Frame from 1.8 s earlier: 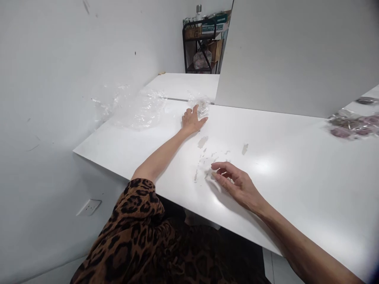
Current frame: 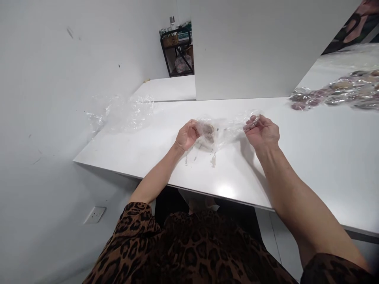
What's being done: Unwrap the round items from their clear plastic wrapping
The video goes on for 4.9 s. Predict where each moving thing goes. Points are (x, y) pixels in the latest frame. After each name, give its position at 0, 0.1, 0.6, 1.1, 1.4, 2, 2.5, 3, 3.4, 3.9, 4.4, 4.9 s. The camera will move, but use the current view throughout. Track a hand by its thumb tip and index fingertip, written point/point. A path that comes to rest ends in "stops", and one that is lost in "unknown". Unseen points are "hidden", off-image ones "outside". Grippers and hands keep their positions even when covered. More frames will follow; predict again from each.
clear plastic wrap: (219, 131) (220, 134) (231, 149) (238, 155) (224, 144) (214, 140) (210, 139) (206, 132) (199, 143) (198, 139) (207, 72) (216, 70)
pair of round items in clear sleeves: (207, 133) (211, 140) (227, 160) (228, 160) (219, 155) (220, 145) (225, 144) (225, 144) (216, 144) (215, 140) (223, 145) (223, 145)
left hand: (195, 117)/(195, 127) (197, 115)/(199, 131) (224, 167)/(229, 168) (235, 153)/(221, 134) (203, 126)/(208, 131) (189, 103)/(200, 100) (176, 98)/(188, 94) (169, 90)/(182, 86) (167, 98)/(177, 95) (171, 82)/(183, 79) (173, 0)/outside outside
right hand: (258, 111)/(259, 119) (258, 111)/(259, 118) (261, 106)/(259, 112) (257, 103)/(259, 107) (247, 108)/(251, 109) (217, 132)/(221, 123) (225, 129)/(229, 118) (237, 132)/(234, 125) (211, 148)/(209, 141) (215, 144)/(215, 138) (240, 115)/(241, 118) (226, 119)/(232, 104)

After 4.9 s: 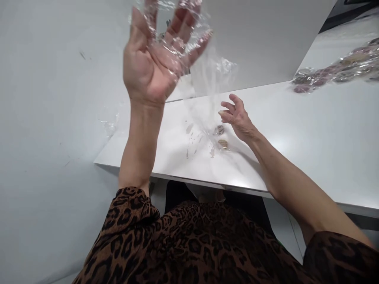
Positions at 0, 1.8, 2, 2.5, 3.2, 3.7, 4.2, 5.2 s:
clear plastic wrap: (195, 67) (147, 95) stops
pair of round items in clear sleeves: (221, 137) (221, 137) (221, 137) (223, 136) (220, 133) (234, 132) (288, 77) hidden
pair of round items in clear sleeves: hidden (187, 97) (187, 97) (187, 97) (187, 97) (187, 97) (187, 97) (199, 109)
left hand: (136, 12)/outside (174, 112)/(173, 111) (208, 135)/(207, 134) (229, 147)/(224, 139) (226, 142)/(218, 125) (226, 136)/(215, 118) (220, 134)/(214, 119) (192, 101)/(187, 94)
right hand: (216, 110)/(224, 95) (218, 122)/(220, 120) (217, 129)/(219, 121) (221, 133)/(221, 126) (213, 131)/(223, 130) (227, 130)/(237, 124) (265, 78)/(284, 80) (208, 129)/(210, 127)

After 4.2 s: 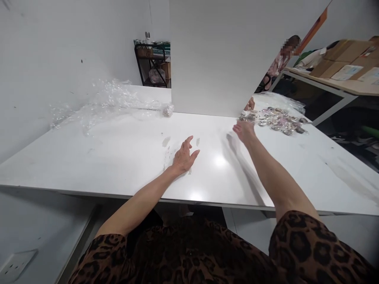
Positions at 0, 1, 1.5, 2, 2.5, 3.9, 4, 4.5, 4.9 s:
clear plastic wrap: (168, 110) (166, 109) (185, 134) (193, 143) (182, 141) (195, 145) (196, 144) (184, 143) (184, 161)
pair of round items in clear sleeves: (168, 110) (179, 125) (185, 133) (195, 141) (188, 142) (194, 144) (196, 142) (187, 138) (187, 141)
left hand: (197, 151)/(192, 137) (169, 115)/(164, 107) (176, 132)/(178, 133) (192, 145)/(179, 128) (167, 127)/(175, 129) (191, 151)/(188, 153) (189, 152)/(187, 153) (156, 132)/(161, 137) (161, 204)/(160, 206)
right hand: (230, 114)/(240, 119) (189, 146)/(188, 144) (199, 133)/(200, 135) (201, 134)/(205, 137) (205, 128)/(200, 137) (208, 128)/(210, 134) (212, 127)/(212, 133) (200, 144)/(204, 140) (201, 136)/(204, 140)

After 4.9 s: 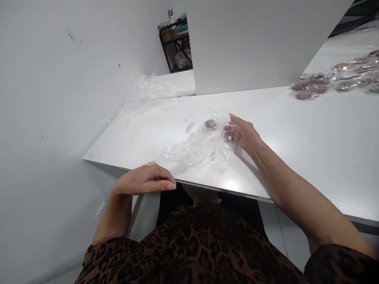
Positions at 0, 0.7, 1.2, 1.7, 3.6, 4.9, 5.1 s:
clear plastic wrap: (200, 146) (205, 168) hidden hidden (141, 123) (143, 118) (116, 90)
pair of round items in clear sleeves: (210, 125) (214, 136) (208, 134) (200, 143) (342, 67) hidden hidden
left hand: (176, 185)/(177, 186) (207, 135)/(207, 129) (199, 131)/(203, 133) (197, 117)/(190, 99) (136, 127)/(135, 128) (146, 112)/(144, 114) (143, 87)/(132, 87)
right hand: (227, 118)/(231, 122) (226, 108)/(231, 104) unknown

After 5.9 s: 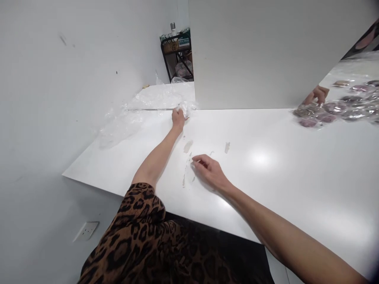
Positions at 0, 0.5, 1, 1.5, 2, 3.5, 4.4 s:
clear plastic wrap: (197, 123) (213, 148) (215, 152) (216, 180) (212, 191) hidden (142, 144)
pair of round items in clear sleeves: (196, 127) (210, 156) (214, 156) (213, 172) (218, 166) (223, 171) (223, 171)
right hand: (194, 162)/(193, 161) (219, 140)/(223, 140) (229, 138)/(231, 142) (219, 144)/(227, 146) (225, 136)/(232, 140) (251, 118)/(246, 129) (251, 125)/(245, 130)

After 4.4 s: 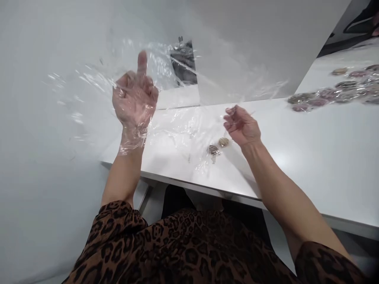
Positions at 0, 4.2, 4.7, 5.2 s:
clear plastic wrap: (160, 106) (174, 149) (121, 120) (129, 131)
left hand: (128, 74)/(137, 72) (169, 136)/(169, 138) (115, 116)/(117, 113) (133, 144)/(121, 145)
right hand: (234, 104)/(232, 110) (244, 141)/(245, 139) (202, 160)/(202, 159) (193, 164)/(192, 164)

